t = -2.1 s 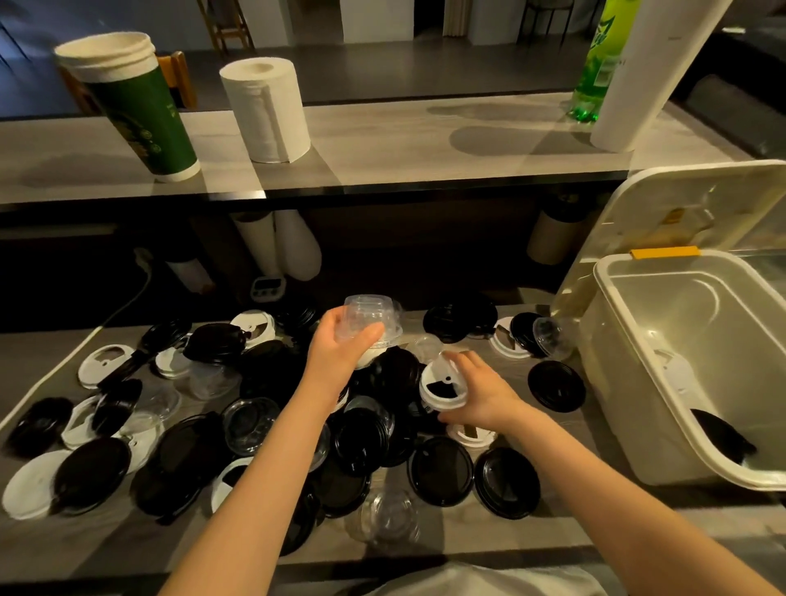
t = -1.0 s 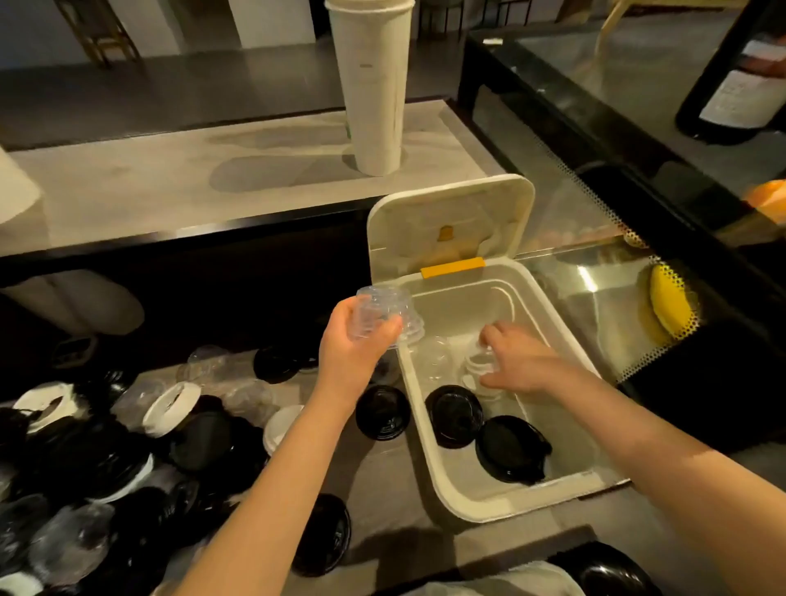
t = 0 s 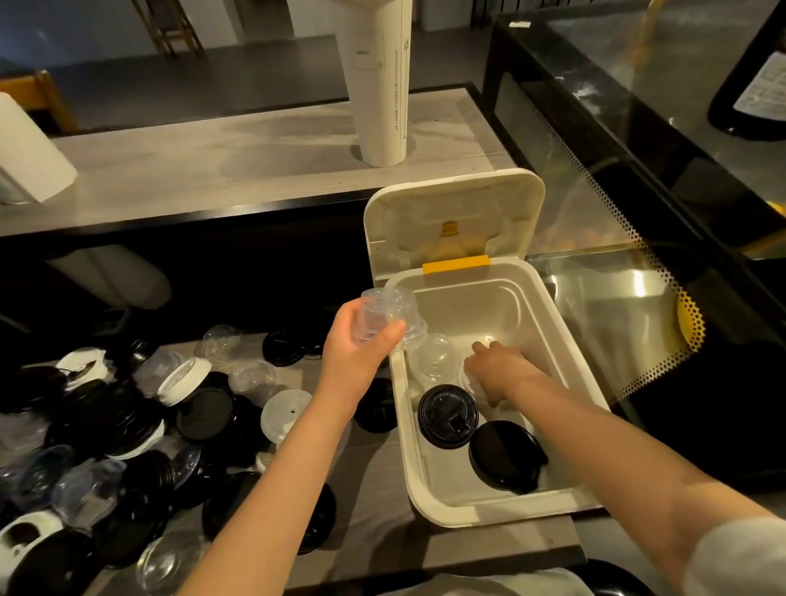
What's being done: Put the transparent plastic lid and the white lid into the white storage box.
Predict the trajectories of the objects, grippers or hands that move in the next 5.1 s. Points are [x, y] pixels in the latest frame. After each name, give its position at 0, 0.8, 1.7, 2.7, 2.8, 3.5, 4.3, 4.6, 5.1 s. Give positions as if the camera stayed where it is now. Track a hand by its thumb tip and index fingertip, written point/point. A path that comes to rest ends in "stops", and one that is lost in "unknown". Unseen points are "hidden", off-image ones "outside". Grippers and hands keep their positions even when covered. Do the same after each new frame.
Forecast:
clear dome lid: [391, 318] [432, 314] [432, 354] stops
flat black lid: [231, 501] hidden hidden [236, 507] [237, 506] [231, 432] [430, 350] [400, 340] [388, 350]
ribbed black lid: [312, 516] [312, 516] [312, 516] [301, 514] [302, 514] [298, 388] [499, 407] [444, 406] [441, 412]
left hand: [408, 325]/[387, 300] [458, 355]/[414, 263] [416, 353]/[391, 297] [244, 506]/[234, 463] [246, 531]/[237, 471] [246, 462]/[222, 402] [446, 378]/[425, 311] [416, 365]/[387, 299] [406, 374]/[377, 306]
right hand: [495, 399]/[474, 367] [433, 312]/[427, 293] [435, 350]/[448, 343] [284, 494]/[299, 460] [277, 540]/[301, 476] [275, 416]/[307, 344] [494, 435]/[496, 368] [454, 432]/[445, 381] [452, 429]/[427, 382]

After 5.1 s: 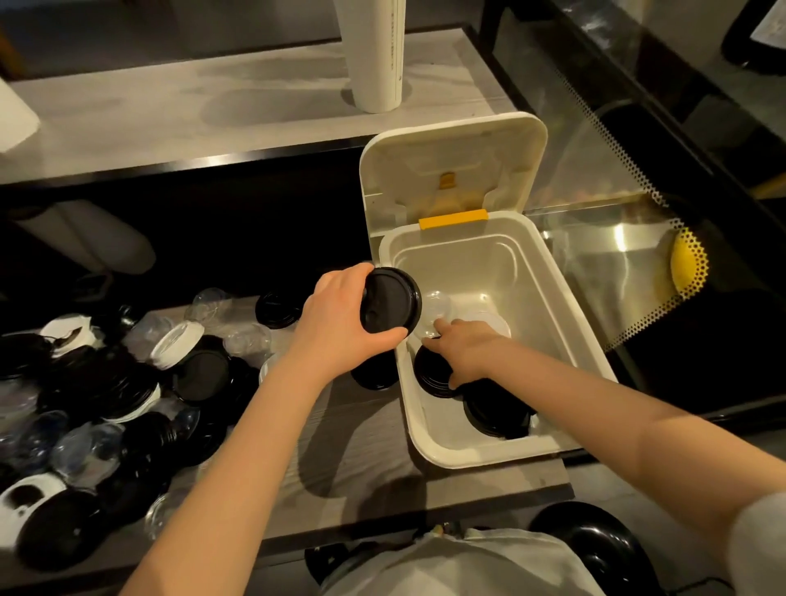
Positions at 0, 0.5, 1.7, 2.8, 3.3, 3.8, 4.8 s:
flat black lid: [389, 302] [456, 279] [500, 400] stops
clear dome lid: hidden hidden hidden [370, 299] [367, 305] [293, 269] [427, 309]
flat black lid: [201, 375] [201, 375] [201, 375] [225, 379] [217, 380] [219, 313] [377, 269]
left hand: [407, 326]/[375, 260] [464, 312]/[435, 204] [437, 347]/[417, 298] [250, 381]/[239, 332] [231, 391]/[226, 347] [247, 308]/[228, 261] [402, 280]/[374, 220]
right hand: [450, 383]/[424, 339] [459, 246]/[454, 235] [491, 392]/[482, 370] [364, 331]/[363, 294] [356, 325]/[358, 296] [304, 287]/[316, 241] [427, 319]/[421, 283]

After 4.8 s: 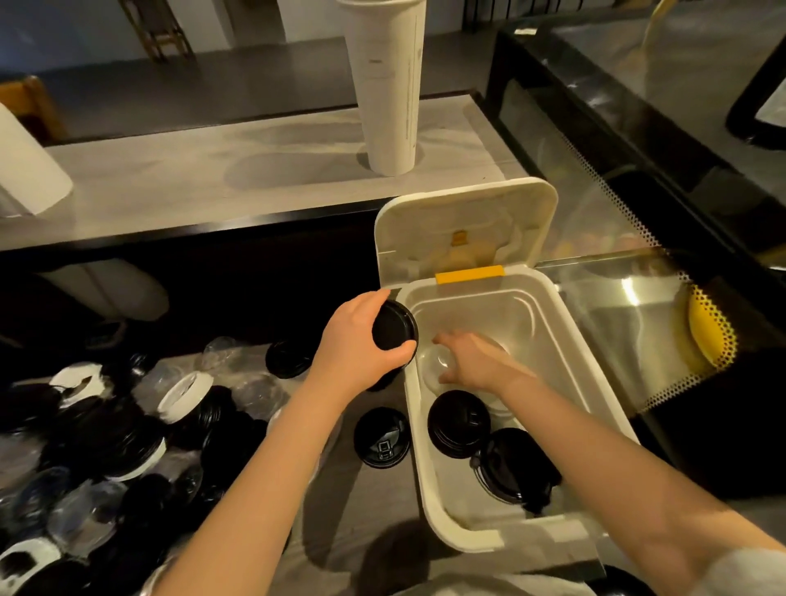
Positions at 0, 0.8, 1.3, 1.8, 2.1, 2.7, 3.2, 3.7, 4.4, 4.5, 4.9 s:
flat black lid: [392, 332] [508, 437] [462, 420] [454, 417] [507, 458] [512, 469] stops
white cup lid: [295, 430] [295, 430] [295, 430] [295, 430] [295, 430] [295, 430] [295, 430] [306, 434] [280, 342] [302, 329] [378, 323]
ribbed black lid: [382, 436] [382, 436] [382, 436] [382, 436] [382, 436] [382, 436] [382, 436] [375, 436] [350, 330] [371, 314] [477, 330]
left hand: [415, 340]/[387, 278] [446, 406]/[423, 341] [441, 405]/[417, 341] [440, 405]/[419, 342] [439, 405]/[418, 342] [442, 404]/[418, 343] [309, 390]/[300, 351] [322, 466]/[304, 403] [293, 368]/[257, 304] [316, 355]/[278, 287] [400, 349]/[360, 275]
right hand: [439, 373]/[433, 334] [501, 424]/[491, 404] [469, 409]/[477, 395] [454, 441]/[450, 387] [510, 485]/[496, 432] [510, 499]/[506, 443] [369, 357]/[375, 329] [360, 467]/[371, 401] [322, 350]/[367, 292] [340, 338]/[387, 275] [454, 357]/[486, 305]

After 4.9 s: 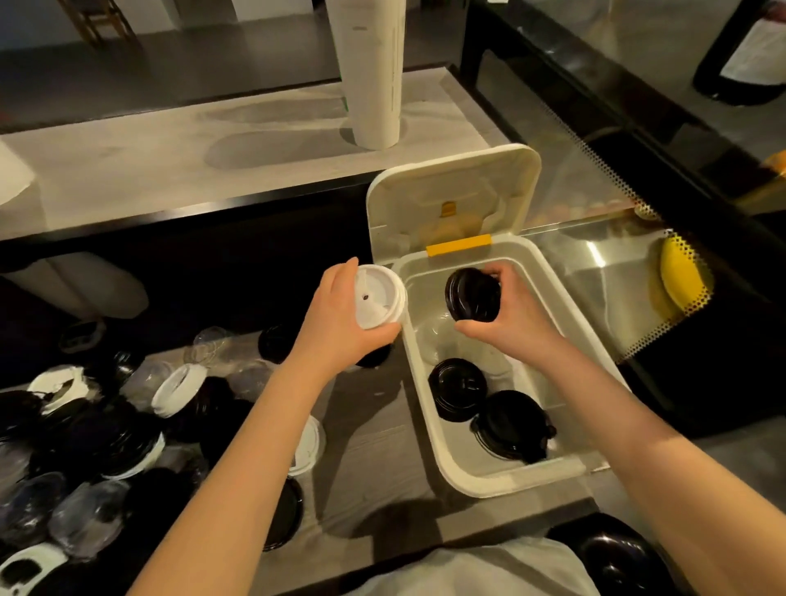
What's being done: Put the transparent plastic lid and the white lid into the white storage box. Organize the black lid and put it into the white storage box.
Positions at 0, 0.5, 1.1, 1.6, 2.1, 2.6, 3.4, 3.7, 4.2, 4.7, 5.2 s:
white cup lid: [377, 296] [405, 306] [463, 297] [497, 327] [494, 346] [488, 348] stops
ribbed black lid: [473, 296] [453, 389] [461, 386] stops
black cup lid: [361, 341] [361, 341] [361, 341] [361, 341] [361, 341] [361, 341] [361, 341] [361, 341] [348, 339] [355, 339] [291, 333]
left hand: [402, 318]/[356, 249] [427, 326]/[380, 262] [480, 328]/[439, 242] [443, 345]/[412, 285] [453, 350]/[444, 332] [440, 342]/[446, 329] [447, 319]/[444, 307] [372, 287]/[367, 258] [266, 352]/[254, 329] [283, 353]/[274, 341] [260, 328]/[264, 323]
right hand: [453, 323]/[479, 271] [455, 420]/[443, 364] [453, 286]/[453, 264] [500, 311]/[487, 296] [493, 325]/[474, 322] [501, 365]/[485, 340] [477, 349]/[468, 315] [429, 287]/[427, 267] [326, 348]/[339, 329] [344, 355]/[352, 327] [275, 360]/[292, 307]

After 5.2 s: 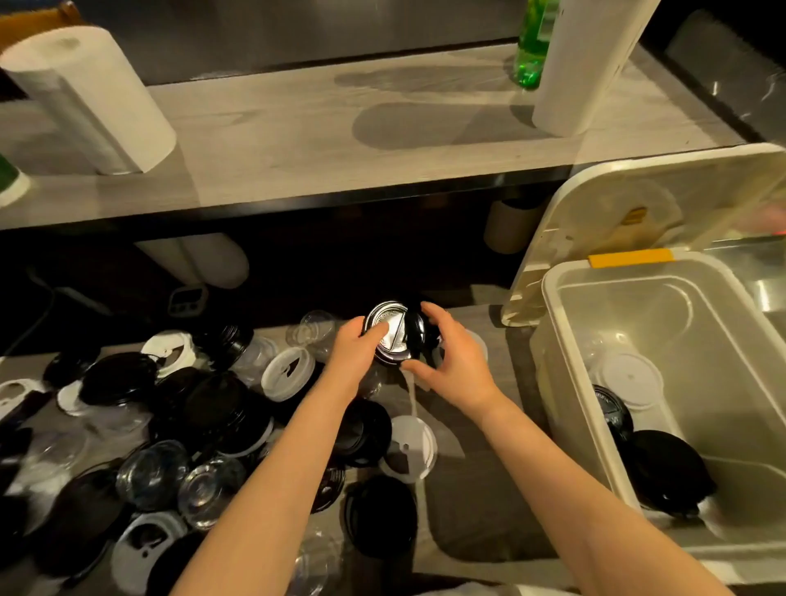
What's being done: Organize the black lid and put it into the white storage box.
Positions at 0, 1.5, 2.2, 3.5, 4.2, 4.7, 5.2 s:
ribbed black lid: [391, 332] [291, 381] [241, 390] [276, 451] [362, 418] [551, 375] [638, 378]
flat black lid: [364, 431] [364, 431] [343, 392] [374, 525] [476, 434] [703, 365] [677, 475]
black lid with tab: [379, 515] [379, 515] [379, 515] [379, 522] [468, 418] [676, 356] [659, 471]
left hand: [386, 325]/[391, 321] [274, 378]/[278, 361] [228, 389]/[230, 371] [268, 446]/[269, 427] [349, 413]/[347, 396] [532, 368]/[530, 349] [624, 373]/[614, 351]
right hand: [402, 362]/[422, 306] [299, 376]/[310, 339] [333, 418]/[345, 354] [379, 573]/[361, 482] [449, 468]/[476, 394] [673, 399]/[702, 326] [702, 504]/[661, 444]

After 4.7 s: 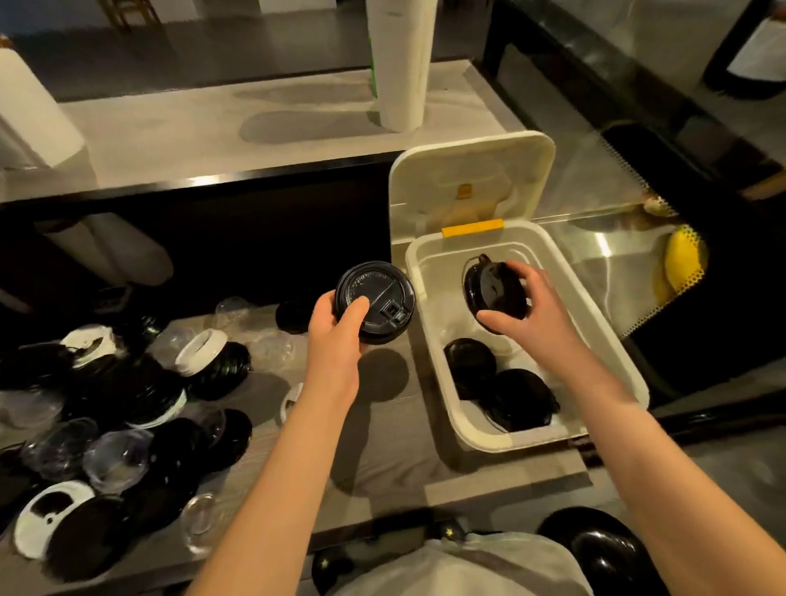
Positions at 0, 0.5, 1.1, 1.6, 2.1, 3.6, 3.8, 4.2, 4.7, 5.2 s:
ribbed black lid: [375, 301] [450, 303] [449, 304] [449, 294] [468, 286] [465, 356] stops
flat black lid: [497, 291] [520, 396] stops
black lid with tab: [494, 294] [523, 399] [526, 399] hidden hidden hidden hidden hidden hidden hidden
white lid with opening: [307, 410] [307, 410] [307, 410] [307, 410] [307, 410] [307, 410] [307, 410] [312, 406] [288, 364] [246, 345]
white lid with opening: [355, 324] [355, 324] [355, 324] [355, 324] [355, 324] [355, 324] [355, 324] [352, 323] [355, 324] [269, 339]
left hand: [363, 299]/[362, 285] [440, 302]/[434, 287] [439, 303]/[433, 289] [440, 294]/[423, 276] [461, 284]/[443, 263] [362, 323]/[344, 297] [319, 367]/[299, 336] [309, 413]/[302, 382] [307, 375]/[276, 341] [235, 336]/[247, 333]
right hand: [472, 316]/[498, 263] [531, 414]/[508, 375] [496, 405]/[515, 378] [487, 306]/[491, 298] [480, 284]/[473, 264] [443, 282]/[439, 278] [366, 274]/[363, 270] [346, 337]/[356, 311] [345, 341]/[364, 301] [249, 371]/[264, 313]

